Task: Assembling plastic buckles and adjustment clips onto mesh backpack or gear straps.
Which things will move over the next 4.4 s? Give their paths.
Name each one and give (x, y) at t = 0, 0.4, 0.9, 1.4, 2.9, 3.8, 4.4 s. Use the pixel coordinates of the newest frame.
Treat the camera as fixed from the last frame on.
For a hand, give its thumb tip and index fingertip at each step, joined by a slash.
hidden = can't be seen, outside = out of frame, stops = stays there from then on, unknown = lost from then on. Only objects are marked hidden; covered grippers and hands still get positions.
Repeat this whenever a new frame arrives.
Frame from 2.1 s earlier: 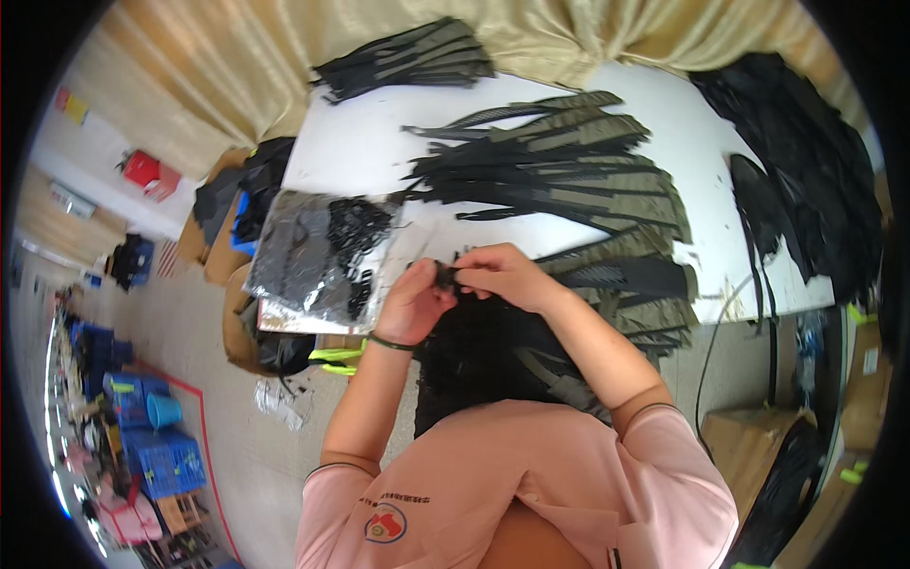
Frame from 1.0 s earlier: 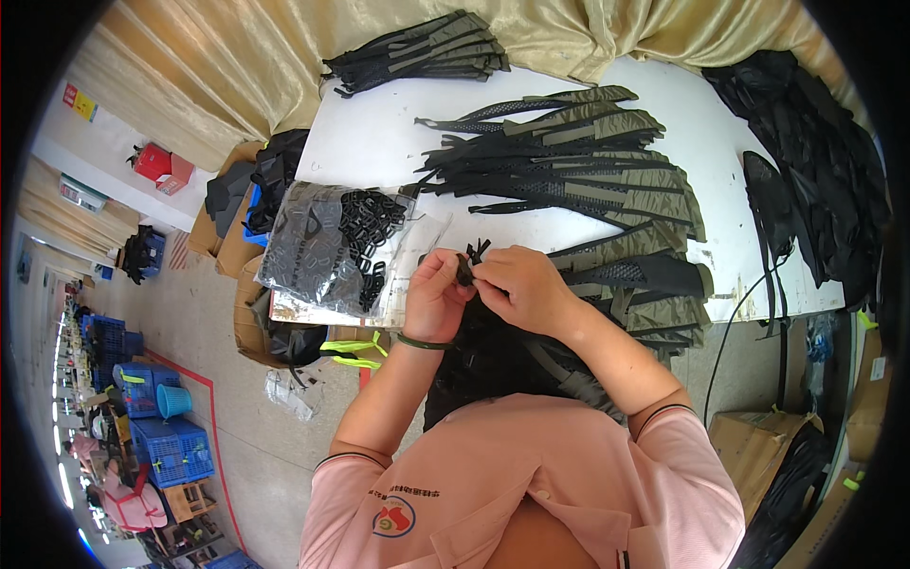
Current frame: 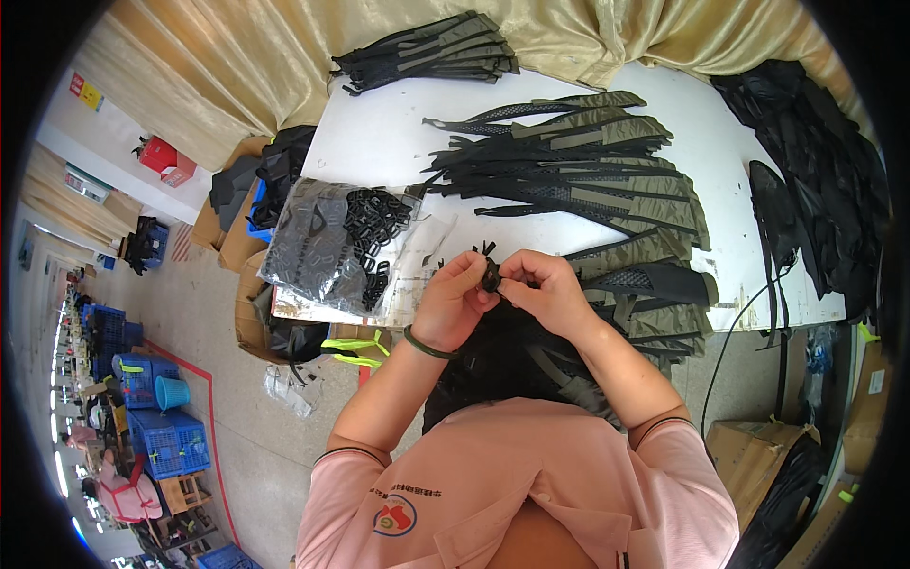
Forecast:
black and olive mesh strap: (614, 280) (613, 279) (621, 278) (619, 272) (615, 276) (593, 251) (593, 243)
black plastic buckle: (491, 277) (489, 284) (490, 264) (489, 269) (502, 275) (500, 272) (517, 272)
left hand: (478, 259)/(482, 270) (481, 266)/(483, 277) (476, 248)/(484, 252) (481, 252)/(484, 255) (487, 258)/(489, 263) (488, 263)/(484, 263) (506, 286)/(504, 273)
right hand: (501, 290)/(504, 285) (505, 293)/(505, 283) (511, 271)/(502, 264) (509, 283)/(505, 261) (512, 298)/(510, 252) (504, 293)/(519, 297) (517, 291)/(531, 297)

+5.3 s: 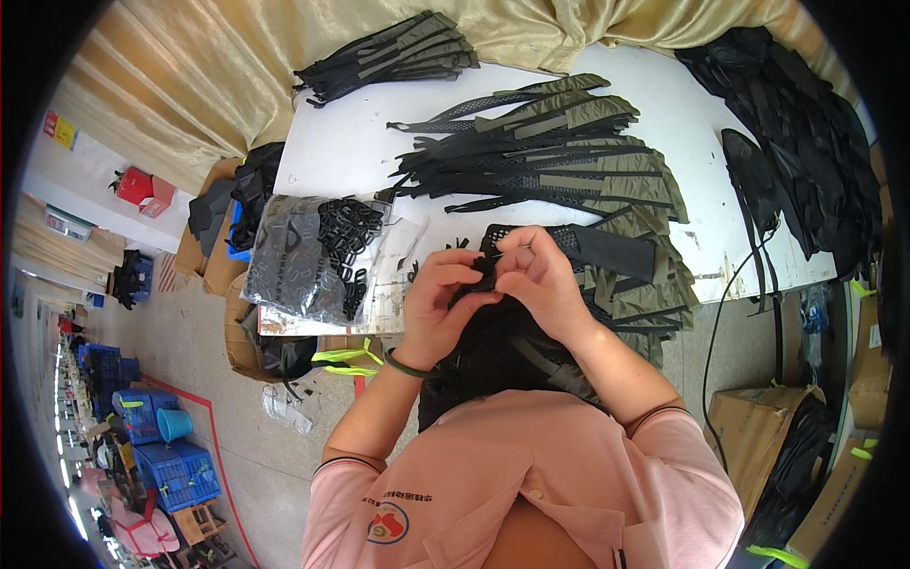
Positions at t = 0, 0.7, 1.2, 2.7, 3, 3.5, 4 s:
black and olive mesh strap: (566, 240) (548, 283) (580, 230) (551, 259) hidden hidden hidden
black and olive mesh strap: hidden hidden hidden (554, 207) (569, 285) (559, 278) (566, 297)
black plastic buckle: (483, 267) (432, 270) (417, 266) hidden hidden hidden hidden
left hand: (491, 304)/(479, 275) (426, 273)/(420, 263) (406, 265)/(401, 276) (472, 212)/(483, 218) (447, 219)/(450, 220) (445, 260)/(450, 248) (411, 265)/(413, 266)
right hand: (497, 280)/(500, 262) (564, 300)/(545, 275) (655, 245)/(647, 232) (605, 215)/(592, 209) (615, 295)/(604, 288) (471, 260)/(460, 253) (455, 269)/(458, 272)

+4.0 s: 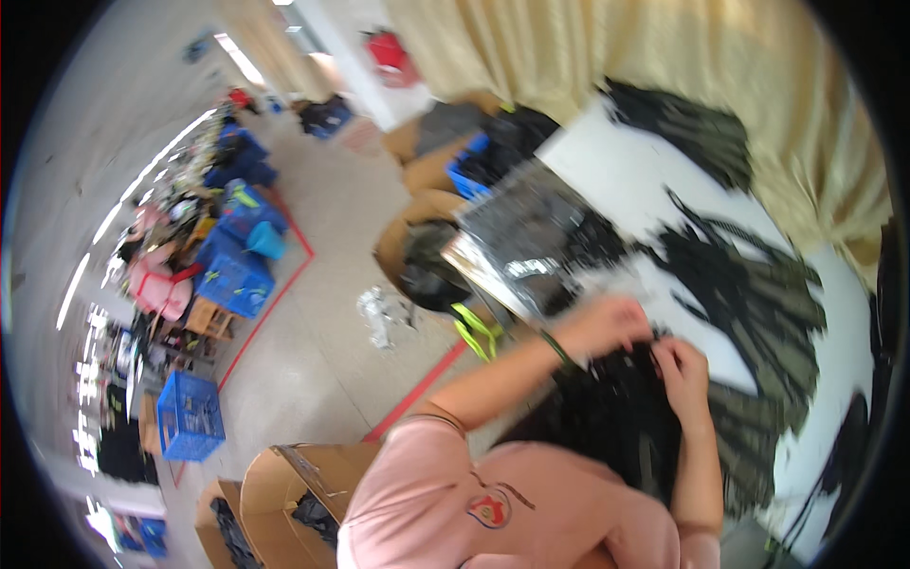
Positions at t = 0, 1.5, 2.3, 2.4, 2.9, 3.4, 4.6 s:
black and olive mesh strap: (690, 427) (703, 384) hidden hidden hidden hidden hidden
black and olive mesh strap: hidden (747, 311) (733, 318) (736, 319) (728, 416) stops
black plastic buckle: hidden (589, 302) (592, 347) (598, 347) (652, 355) (653, 364) (674, 361)
left hand: (635, 320)/(633, 321) (578, 298)/(581, 295) (592, 354)/(592, 356) (597, 349)/(599, 352) (649, 338)/(652, 350) (655, 346)/(654, 352) (676, 347)/(669, 348)
right hand: (658, 349)/(656, 352) (739, 280)/(735, 287) (732, 291)/(729, 294) (728, 298)/(725, 299) (659, 371)/(652, 364) (664, 382)/(661, 373) (680, 378)/(679, 371)

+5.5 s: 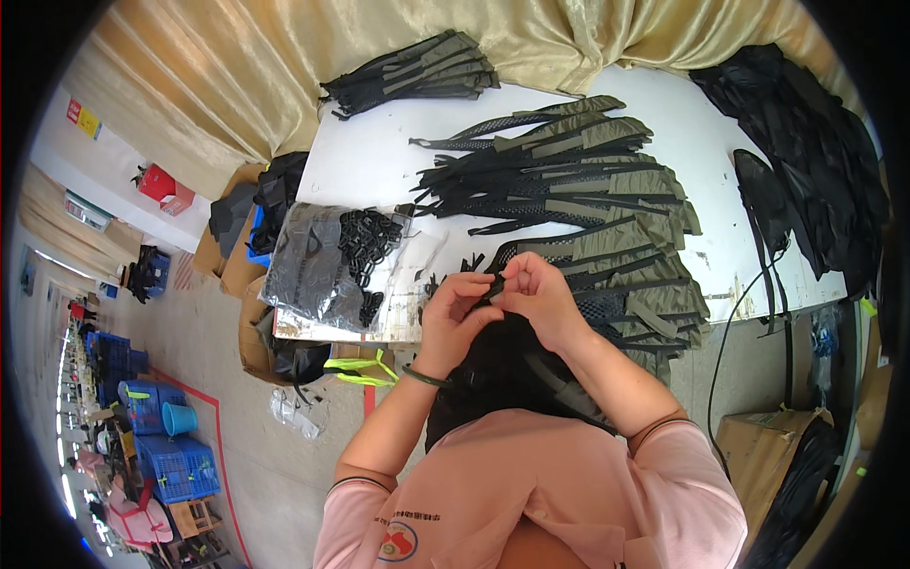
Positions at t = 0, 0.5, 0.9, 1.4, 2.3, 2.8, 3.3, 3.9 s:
black and olive mesh strap: (576, 249) (586, 250) (560, 281) (551, 278) hidden hidden hidden hidden
black and olive mesh strap: hidden hidden (554, 210) (549, 199) (556, 250) (558, 248) (561, 250) (566, 246)
black plastic buckle: hidden hidden hidden hidden hidden (378, 229) (437, 249) (449, 248)
left hand: (496, 310)/(485, 295) (502, 315)/(501, 300) (451, 317)/(441, 312) (480, 274)/(485, 266) (383, 262)/(381, 257) (400, 245)/(388, 240) (436, 255)/(433, 241) (445, 264)/(442, 245)
right hand: (496, 295)/(507, 280) (505, 281)/(506, 277) (565, 266)/(569, 258) (530, 210)/(535, 206) (460, 269)/(453, 268) (442, 274)/(442, 270) (449, 256)/(447, 263) (457, 250)/(455, 259)

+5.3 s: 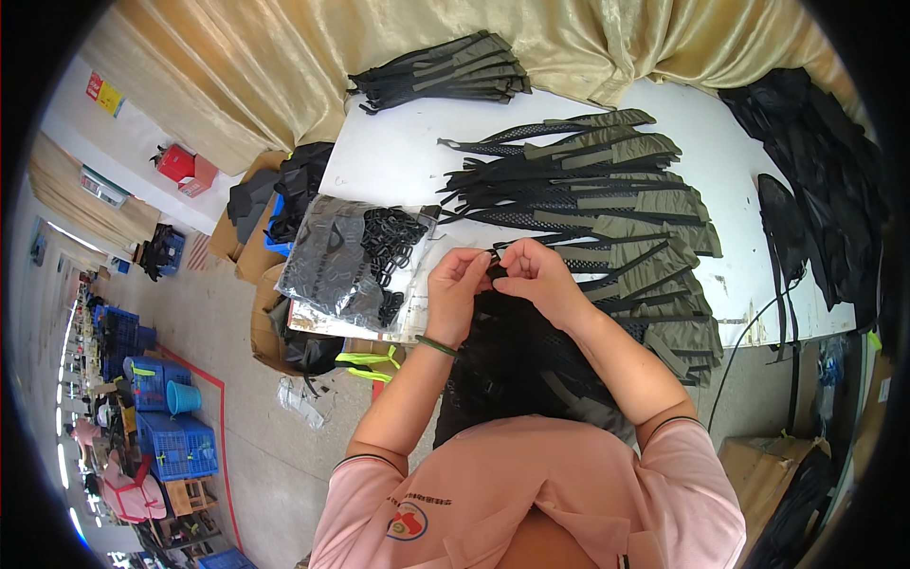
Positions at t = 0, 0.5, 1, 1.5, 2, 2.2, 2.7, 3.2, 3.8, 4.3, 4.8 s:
black and olive mesh strap: (600, 262) (602, 259) (605, 265) (598, 263) (598, 260) (573, 267) hidden hidden hidden hidden hidden
black and olive mesh strap: hidden hidden hidden (565, 220) (565, 220) (555, 214) (547, 222) (552, 265) (560, 270) (580, 268) (586, 266)
black plastic buckle: hidden hidden hidden hidden hidden hidden hidden hidden (390, 238) (424, 248) (471, 290)
left hand: (485, 259)/(487, 258) (507, 285)/(506, 271) (518, 316)/(516, 301) (514, 317)/(512, 307) (514, 316)/(510, 300) (481, 295)/(470, 278) (494, 212)/(507, 201) (460, 276)/(456, 274) (407, 252)/(394, 245) (413, 246)/(412, 246) (457, 275)/(469, 281)
right hand: (500, 286)/(506, 269) (512, 273)/(522, 258) (525, 260)/(524, 262) (512, 285)/(515, 291) (516, 271)/(514, 273) (538, 218)/(541, 204) (551, 207)/(552, 194) (577, 299)/(570, 263) (466, 292)/(457, 284) (472, 280)/(466, 273) (488, 296)/(481, 294)

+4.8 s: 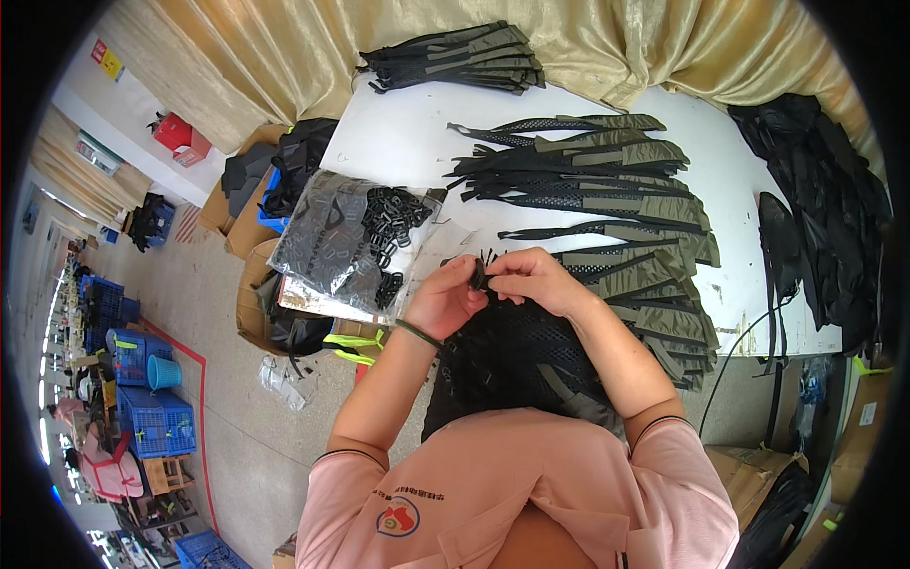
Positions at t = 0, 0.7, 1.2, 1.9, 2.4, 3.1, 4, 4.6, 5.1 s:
black and olive mesh strap: (597, 263) (599, 264) (606, 267) (590, 282) hidden hidden hidden hidden hidden
black and olive mesh strap: (609, 229) (609, 229) (609, 229) (609, 229) (615, 226) (574, 266) (562, 257) (588, 255) (589, 254)
black plastic buckle: (479, 277) (486, 271) (507, 272) hidden hidden hidden hidden hidden hidden
black plastic buckle: hidden hidden hidden hidden hidden hidden (394, 222) (439, 255) (472, 275)
left hand: (466, 261)/(477, 269) (485, 256)/(487, 263) (502, 266)/(495, 262) (508, 300)/(504, 281) (529, 263)/(541, 230) (471, 289)/(467, 289) (410, 248)/(399, 234) (446, 262)/(445, 250) (471, 281)/(474, 266)
right hand: (495, 285)/(488, 282) (504, 267)/(499, 259) (509, 288)/(518, 269) (567, 232)/(563, 223) (605, 231)/(604, 220) (561, 306)/(567, 285) (457, 292)/(451, 285) (486, 260)/(481, 263) (494, 277)/(488, 282)

